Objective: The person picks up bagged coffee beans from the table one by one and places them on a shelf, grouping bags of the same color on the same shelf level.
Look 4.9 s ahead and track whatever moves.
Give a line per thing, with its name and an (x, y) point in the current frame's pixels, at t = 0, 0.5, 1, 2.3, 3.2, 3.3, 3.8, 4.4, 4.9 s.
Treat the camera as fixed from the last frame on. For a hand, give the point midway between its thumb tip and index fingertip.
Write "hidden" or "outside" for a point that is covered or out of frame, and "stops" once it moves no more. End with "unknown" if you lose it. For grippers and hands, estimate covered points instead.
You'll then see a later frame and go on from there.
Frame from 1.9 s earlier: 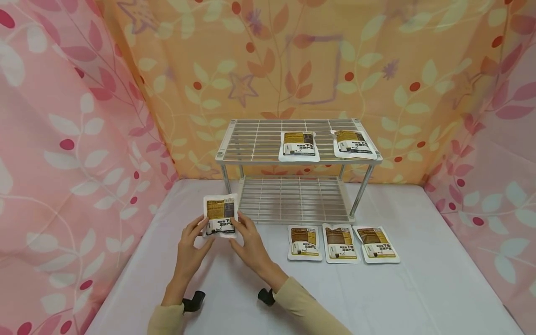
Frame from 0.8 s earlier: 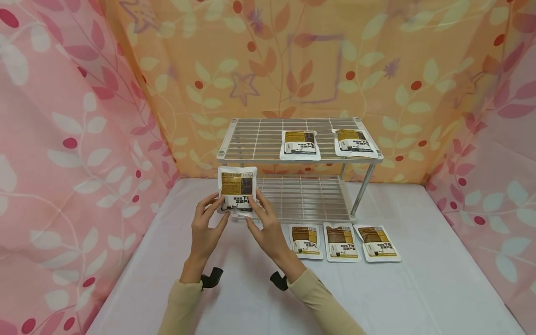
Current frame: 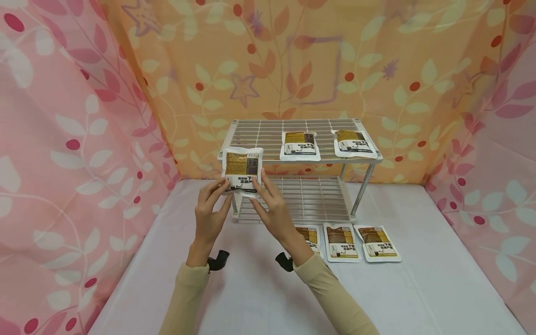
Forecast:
white coffee bag with yellow and black label: (242, 171) (244, 160) (246, 153) (246, 147) stops
left hand: (229, 190) (230, 179) (231, 168) (231, 157) (229, 160) (229, 162) (243, 178) (257, 190) (271, 202)
right hand: (251, 190) (252, 177) (253, 168) (251, 155) (252, 164) (253, 166) (266, 177) (280, 188) (288, 200)

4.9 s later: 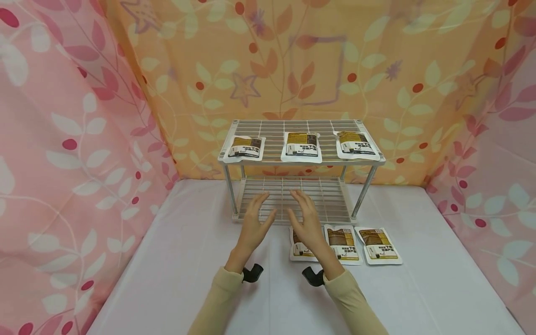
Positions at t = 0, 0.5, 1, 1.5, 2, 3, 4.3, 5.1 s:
white coffee bag with brown and gold label: (306, 244) (306, 244) (306, 244) (306, 244) (306, 243) (302, 240) (281, 223) (267, 214)
left hand: (272, 204) (282, 217) (290, 229) (295, 240) (296, 245) (296, 247) (274, 231) (258, 224)
right hand: (289, 202) (300, 212) (308, 224) (308, 235) (307, 242) (303, 246) (284, 230) (270, 223)

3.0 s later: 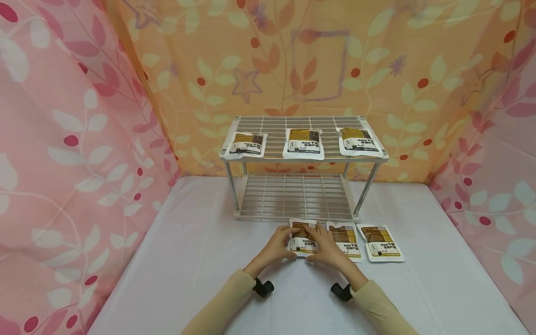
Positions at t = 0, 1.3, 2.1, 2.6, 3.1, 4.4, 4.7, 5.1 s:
white coffee bag with brown and gold label: (303, 237) (283, 221) (268, 211) (261, 208) (258, 205) stops
left hand: (297, 244) (275, 228) (260, 221) (253, 218) (249, 215) (265, 213) (272, 215) (281, 219)
right hand: (305, 244) (285, 227) (272, 220) (264, 216) (261, 212) (272, 212) (280, 212) (292, 214)

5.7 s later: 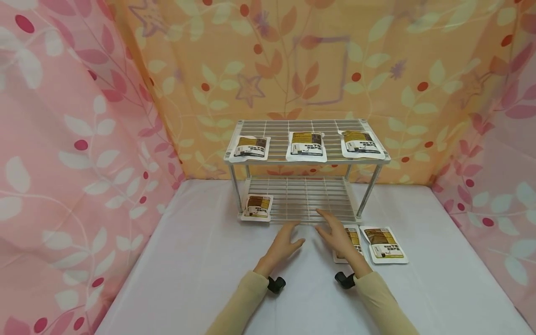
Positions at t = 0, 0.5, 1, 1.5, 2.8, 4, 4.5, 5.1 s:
white coffee bag with brown and gold label: (348, 244) (348, 244) (348, 244) (347, 243) (327, 234) (301, 214) (298, 210) (297, 208)
left hand: (302, 232) (315, 239) (327, 245) (337, 248) (319, 245) (292, 224) (290, 219) (290, 217)
right hand: (316, 220) (334, 225) (348, 233) (351, 240) (332, 241) (304, 223) (300, 217) (300, 215)

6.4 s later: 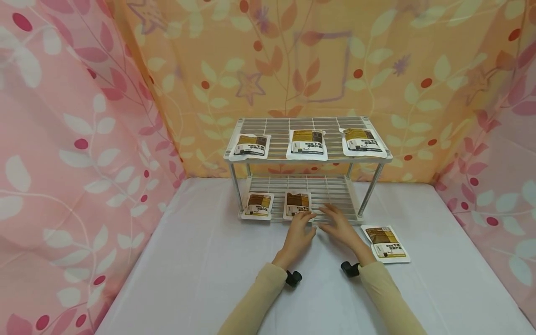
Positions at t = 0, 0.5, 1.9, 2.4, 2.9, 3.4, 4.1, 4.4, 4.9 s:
white coffee bag with brown and gold label: (386, 244) (386, 244) (386, 244) (385, 244) (381, 245) (374, 243) (355, 235) (349, 232) (341, 223)
left hand: (315, 222) (330, 230) (366, 247) (374, 249) (372, 251) (366, 252) (348, 245) (341, 242) (332, 232)
right hand: (320, 218) (334, 223) (382, 229) (391, 236) (388, 245) (382, 249) (365, 242) (358, 240) (351, 232)

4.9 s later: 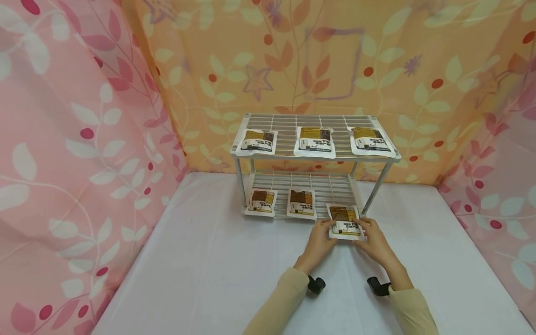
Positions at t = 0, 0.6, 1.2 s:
white coffee bag with brown and gold label: (345, 222) (342, 212) (342, 207)
left hand: (336, 231) (335, 220) (336, 216)
right hand: (355, 231) (353, 222) (353, 216)

